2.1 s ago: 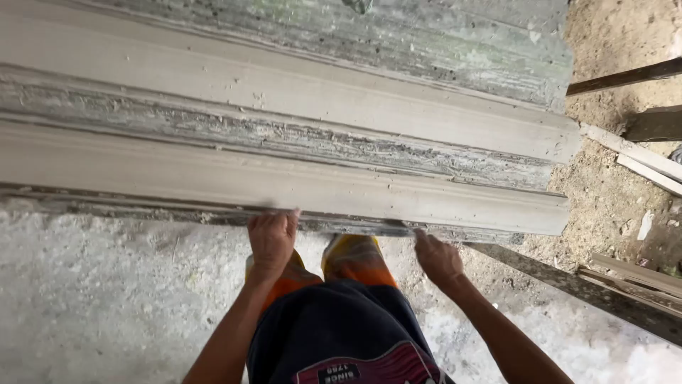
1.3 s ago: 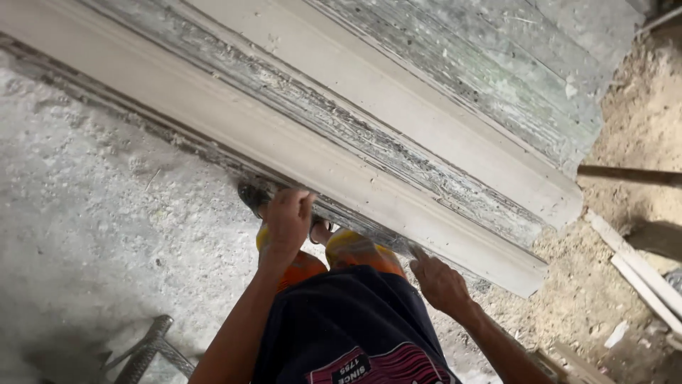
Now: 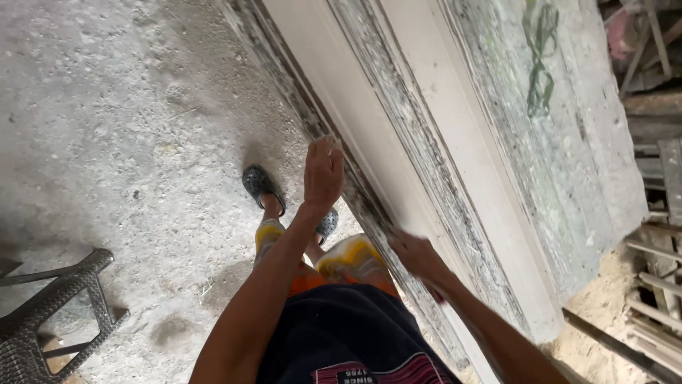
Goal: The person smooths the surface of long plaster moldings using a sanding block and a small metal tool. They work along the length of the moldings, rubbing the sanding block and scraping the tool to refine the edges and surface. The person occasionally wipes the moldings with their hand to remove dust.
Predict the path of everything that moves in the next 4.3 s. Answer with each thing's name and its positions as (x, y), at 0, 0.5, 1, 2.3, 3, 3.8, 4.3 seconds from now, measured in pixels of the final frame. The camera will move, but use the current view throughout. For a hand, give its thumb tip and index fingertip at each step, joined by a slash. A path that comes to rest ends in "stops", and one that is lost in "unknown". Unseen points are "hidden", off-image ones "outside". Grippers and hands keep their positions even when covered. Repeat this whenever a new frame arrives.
metal scraper with red-tipped handle: (410, 256) (375, 190) (282, 37) outside outside outside outside
left hand: (335, 149)/(331, 136) (283, 82)/(281, 103) (241, 13)/(241, 37) outside outside outside outside
right hand: (395, 241)/(394, 230) (351, 174)/(354, 169) outside/(258, 11) outside outside outside outside

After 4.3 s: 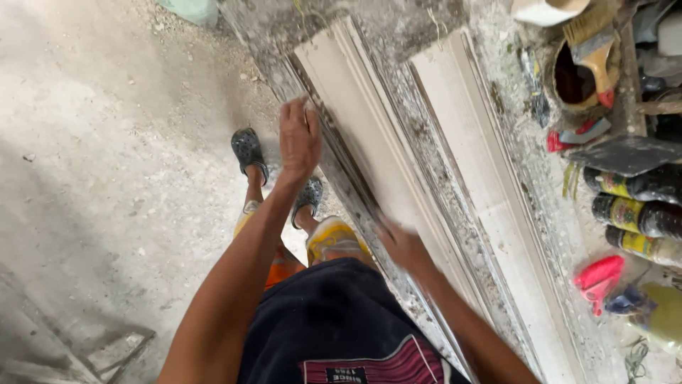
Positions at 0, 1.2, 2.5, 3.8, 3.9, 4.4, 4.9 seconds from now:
metal scraper with red-tipped handle: (396, 241) (311, 59) outside outside outside outside (282, 104)
small dark metal piece: (305, 101) (221, 11) (156, 43) (143, 47) (138, 48) (161, 50) (178, 58)
left hand: (309, 108)/(306, 95) (223, 14)/(231, 13) (163, 44)/(160, 41) (153, 49)/(149, 46) (147, 47)/(142, 45) (172, 55)/(165, 49) (190, 64)/(180, 55)
right hand: (379, 233)/(382, 213) (270, 18)/(279, 21) outside outside outside outside (271, 108)/(281, 88)

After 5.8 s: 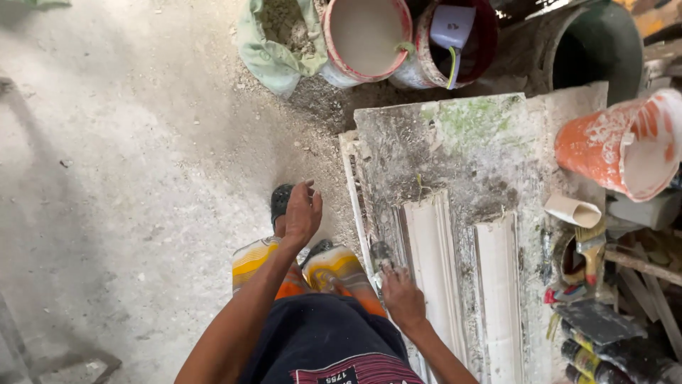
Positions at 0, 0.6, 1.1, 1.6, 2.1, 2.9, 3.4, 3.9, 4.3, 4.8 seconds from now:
metal scraper with red-tipped handle: (390, 272) (388, 178) (391, 123) (419, 99) (386, 292) (421, 361) (463, 288) (454, 238) (461, 253) (447, 220)
small dark metal piece: (310, 190) (304, 199) (299, 207) (294, 196) (319, 182) (362, 159) stops
left hand: (317, 194)/(312, 182) (313, 196)/(304, 205) (307, 208)/(300, 202) (302, 198)/(293, 187) (308, 196)/(298, 206) (361, 192)/(369, 168) (431, 230)/(435, 213) (447, 180)/(445, 166) (456, 179)/(451, 164) (453, 181)/(450, 164)
right hand: (386, 276)/(389, 260) (391, 172)/(393, 171) (383, 118)/(384, 99) (410, 110)/(410, 116) (378, 292)/(384, 290) (424, 358)/(422, 342) (465, 286)/(461, 272) (451, 237)/(446, 228) (461, 248)/(458, 238) (448, 219)/(445, 212)

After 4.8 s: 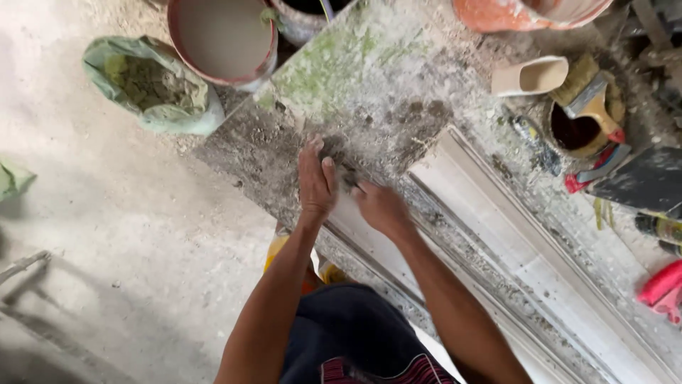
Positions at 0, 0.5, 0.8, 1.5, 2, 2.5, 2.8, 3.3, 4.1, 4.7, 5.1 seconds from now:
metal scraper with red-tipped handle: (362, 192) (359, 191) (404, 218) (375, 194) (416, 233) (377, 239) (325, 163) (463, 290) (377, 222) (397, 245) (371, 201)
left hand: (327, 157)/(319, 138) (330, 162)/(322, 143) (336, 158)/(330, 145) (330, 158)/(331, 152) (367, 190)/(361, 181) (333, 150)/(322, 148) (320, 123)/(318, 118) (322, 122)/(322, 117) (339, 149)/(343, 137) (331, 99)/(330, 87) (346, 89)/(346, 75)
right hand: (358, 192)/(361, 182) (351, 189)/(358, 188) (400, 212)/(402, 221) (370, 187)/(373, 192) (408, 228)/(409, 229) (397, 237)/(379, 229) (356, 176)/(359, 176) (471, 277)/(466, 268) (404, 229)/(401, 227) (429, 245)/(408, 231) (401, 207)/(396, 203)

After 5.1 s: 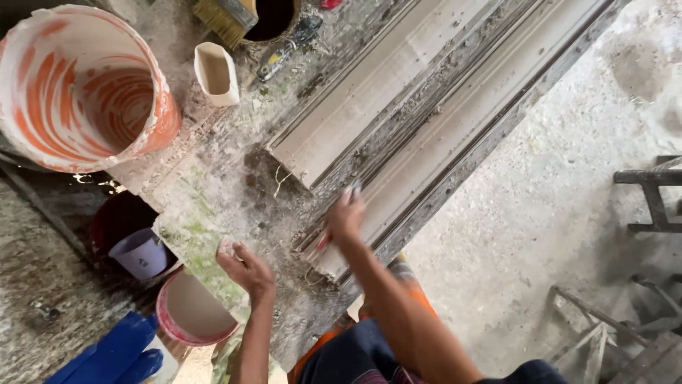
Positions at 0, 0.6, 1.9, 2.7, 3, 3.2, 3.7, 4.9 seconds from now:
metal scraper with red-tipped handle: (337, 220) (506, 52) (500, 59) outside (496, 51) outside (498, 47) outside
left hand: (235, 247)/(224, 243) (365, 179)/(346, 169) (364, 174)/(346, 162) (481, 76)/(459, 64) (481, 86)/(451, 67) (473, 79)/(449, 71) (476, 85)/(452, 70) outside
right hand: (345, 191)/(341, 194) (508, 36)/(501, 36) (493, 44)/(486, 58) outside (513, 19)/(522, 12) outside (509, 22)/(518, 18) outside

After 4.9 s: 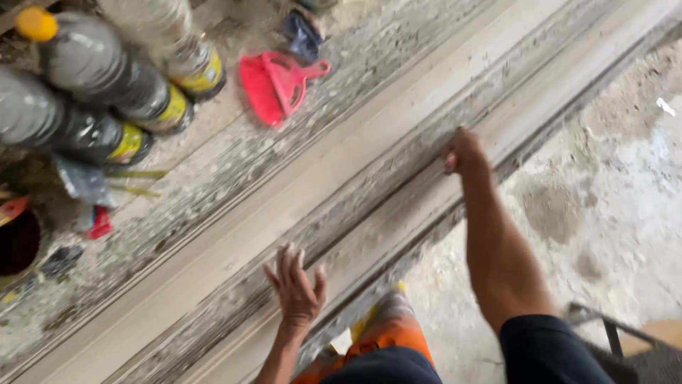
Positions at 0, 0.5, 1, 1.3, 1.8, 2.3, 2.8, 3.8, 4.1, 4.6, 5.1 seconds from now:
metal scraper with red-tipped handle: (456, 149) (380, 219) (498, 119) (363, 242) (445, 169) (434, 163) (585, 45) (481, 134) (578, 46) (498, 115) (549, 69)
left hand: (318, 267)/(298, 251) (358, 227)/(338, 211) (354, 228)/(335, 214) (345, 234)/(328, 221) (345, 233)/(334, 218) (344, 233)/(328, 219) (346, 228)/(329, 218) (470, 136)/(450, 125) (475, 132)/(453, 122) (474, 135)/(449, 126) (470, 133)/(449, 129)
right hand: (442, 152)/(449, 142) (390, 194)/(399, 185) (488, 108)/(486, 105) (380, 208)/(370, 215) (453, 140)/(435, 154) (442, 141)/(436, 146) (588, 27)/(574, 46) (491, 106)/(491, 111) (574, 27)/(568, 36) (506, 91)/(504, 96) (556, 46)/(568, 45)

